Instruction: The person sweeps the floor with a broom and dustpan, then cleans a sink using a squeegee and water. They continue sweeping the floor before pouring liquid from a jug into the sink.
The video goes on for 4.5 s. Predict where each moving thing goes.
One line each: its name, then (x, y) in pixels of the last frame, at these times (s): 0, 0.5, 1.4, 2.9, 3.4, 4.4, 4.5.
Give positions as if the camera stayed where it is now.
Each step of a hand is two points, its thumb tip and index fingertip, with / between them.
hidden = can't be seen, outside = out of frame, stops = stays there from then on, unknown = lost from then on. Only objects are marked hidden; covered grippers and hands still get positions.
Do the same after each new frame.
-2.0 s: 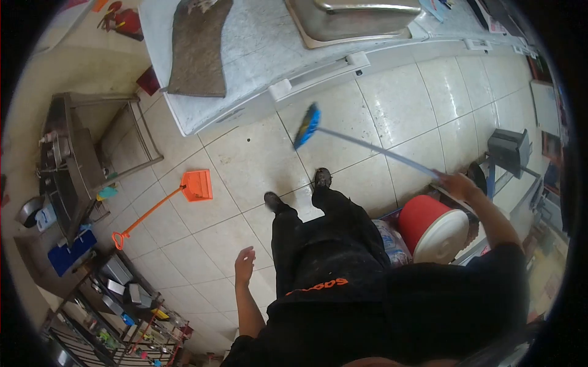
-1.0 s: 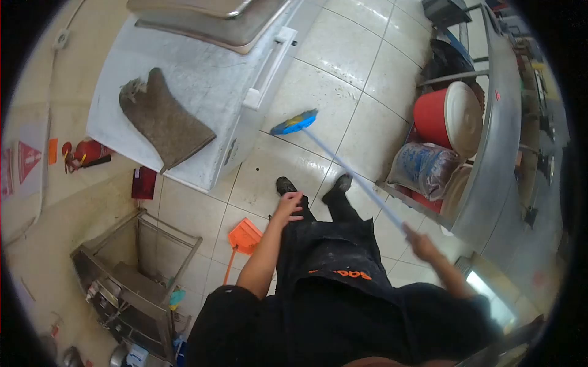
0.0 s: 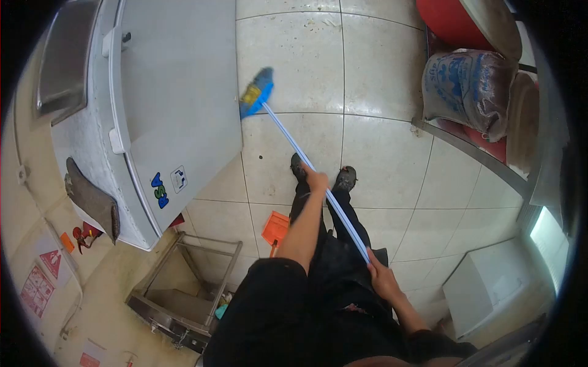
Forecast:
blue long-handled broom: (303, 158) (306, 137) (327, 202) hidden hidden hidden hidden
left hand: (322, 177)/(302, 164) (318, 153)/(298, 139) (263, 319)/(259, 314) unknown
right hand: (372, 267)/(371, 249) (362, 254)/(364, 235) (405, 282)/(406, 253) (537, 78)/(530, 57) unknown

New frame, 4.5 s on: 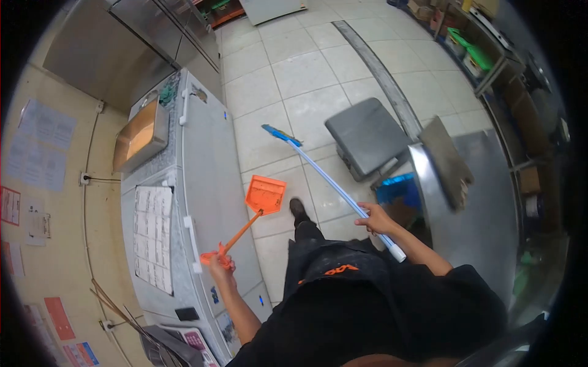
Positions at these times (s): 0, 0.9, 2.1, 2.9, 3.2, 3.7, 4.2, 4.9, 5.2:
blue long-handled broom: (332, 182) (347, 61) (393, 22) (345, 49) (268, 132) (257, 285) outside outside outside
orange long-handled dustpan: (260, 211) (287, 65) (375, 43) (361, 97) (361, 97) hidden hidden hidden hidden
left hand: (216, 253)/(217, 252) (261, 49)/(265, 53) (378, 23)/(378, 36) (335, 96)/(333, 100) (342, 128)/(341, 129) (326, 246)/(298, 252) outside unknown
right hand: (357, 225)/(359, 205) (350, 83)/(356, 83) (363, 16)/(374, 27) (192, 44)/(221, 58) (160, 124)/(176, 145) (214, 264)/(222, 272) (255, 356)/(254, 357) outside outside

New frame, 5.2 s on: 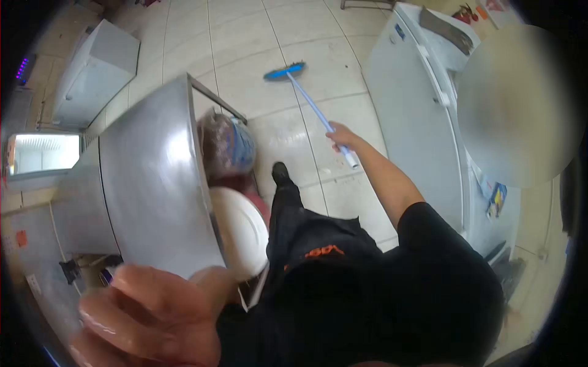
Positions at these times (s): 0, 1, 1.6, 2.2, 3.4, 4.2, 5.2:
blue long-handled broom: (313, 106) (308, 18) (302, 48) (293, 17) (275, 66) (276, 86) (249, 83)
left hand: outside outside outside outside (265, 43)/(279, 53) (263, 50)/(275, 62) (271, 58)/(273, 64)
right hand: (330, 136)/(329, 125) (319, 55)/(321, 48) (232, 58)/(250, 63) (225, 6)/(232, 14) (257, 13)/(255, 22) (256, 12)/(253, 23) (227, 26)/(225, 34)

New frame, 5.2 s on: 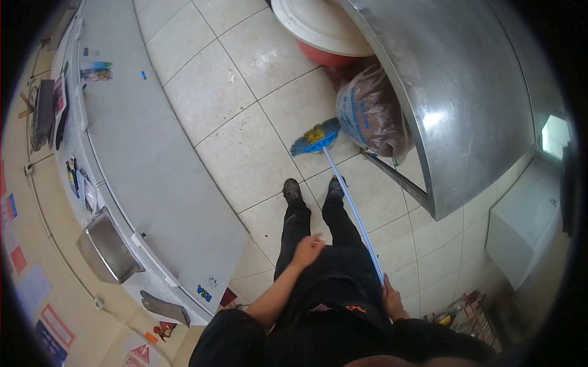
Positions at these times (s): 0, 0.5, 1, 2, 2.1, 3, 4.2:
blue long-handled broom: (352, 205) (269, 97) (362, 216) (194, 115) (194, 153) (173, 116) (191, 219)
left hand: (325, 244)/(322, 236) (279, 262)/(280, 256) (250, 283)/(253, 281) (227, 289)/(227, 283) (222, 289)/(221, 284) (271, 238)/(280, 232) (311, 207)/(318, 201)
right hand: (384, 286)/(387, 273) (307, 142)/(307, 126) (399, 304)/(400, 288) (284, 169)/(268, 141) (295, 202)/(270, 176) (158, 35)/(156, 57) (173, 167)/(180, 181)

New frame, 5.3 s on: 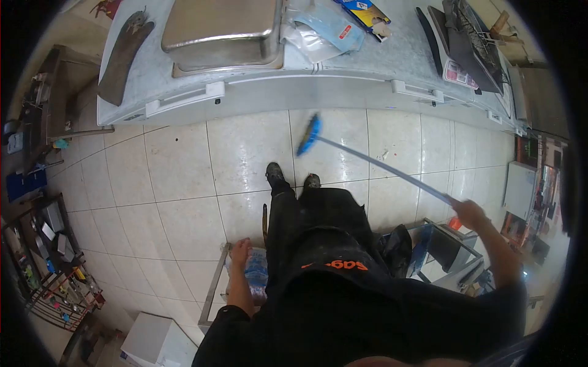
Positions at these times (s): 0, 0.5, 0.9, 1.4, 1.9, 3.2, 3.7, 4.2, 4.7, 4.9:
blue long-handled broom: (379, 163) (253, 135) (396, 148) (330, 154) (359, 152) (372, 121) (471, 158) (467, 154) (474, 196) (458, 201)
left hand: (247, 240)/(249, 239) (242, 263)/(242, 263) (265, 228)/(264, 227) (281, 241)/(281, 240) (304, 252)/(301, 251) (318, 224)/(312, 226) (401, 162)/(396, 160) (402, 166)/(396, 165) (421, 134)/(416, 132) (441, 131)/(437, 130)
right hand: (457, 210)/(447, 194) (308, 148)/(293, 142) (460, 188)/(450, 175) (400, 175)/(388, 166) (413, 168)/(400, 162) (417, 143)/(404, 136) (501, 192)/(495, 180) (484, 192)/(483, 182) (479, 244)/(479, 237) (450, 259)/(454, 250)

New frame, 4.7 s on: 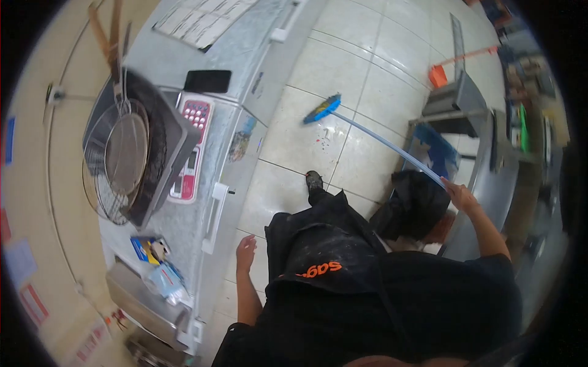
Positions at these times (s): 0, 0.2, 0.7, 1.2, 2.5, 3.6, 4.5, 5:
blue long-handled broom: (386, 143) (371, 185) (310, 272) (322, 234) (356, 223) (321, 313) (374, 241) (393, 203)
left hand: (254, 241)/(254, 237) (255, 221)/(256, 216) (238, 201)/(240, 196) (244, 207)/(242, 198) (250, 209)/(244, 202) (247, 209)/(242, 201) (246, 205)/(242, 201) (250, 194)/(247, 193)
right hand: (447, 190)/(442, 178) (412, 258)/(411, 243) (299, 333)/(307, 324) (301, 292)/(309, 282) (329, 265)/(338, 256) (299, 355)/(306, 350) (345, 288)/(352, 280) (375, 257)/(380, 248)

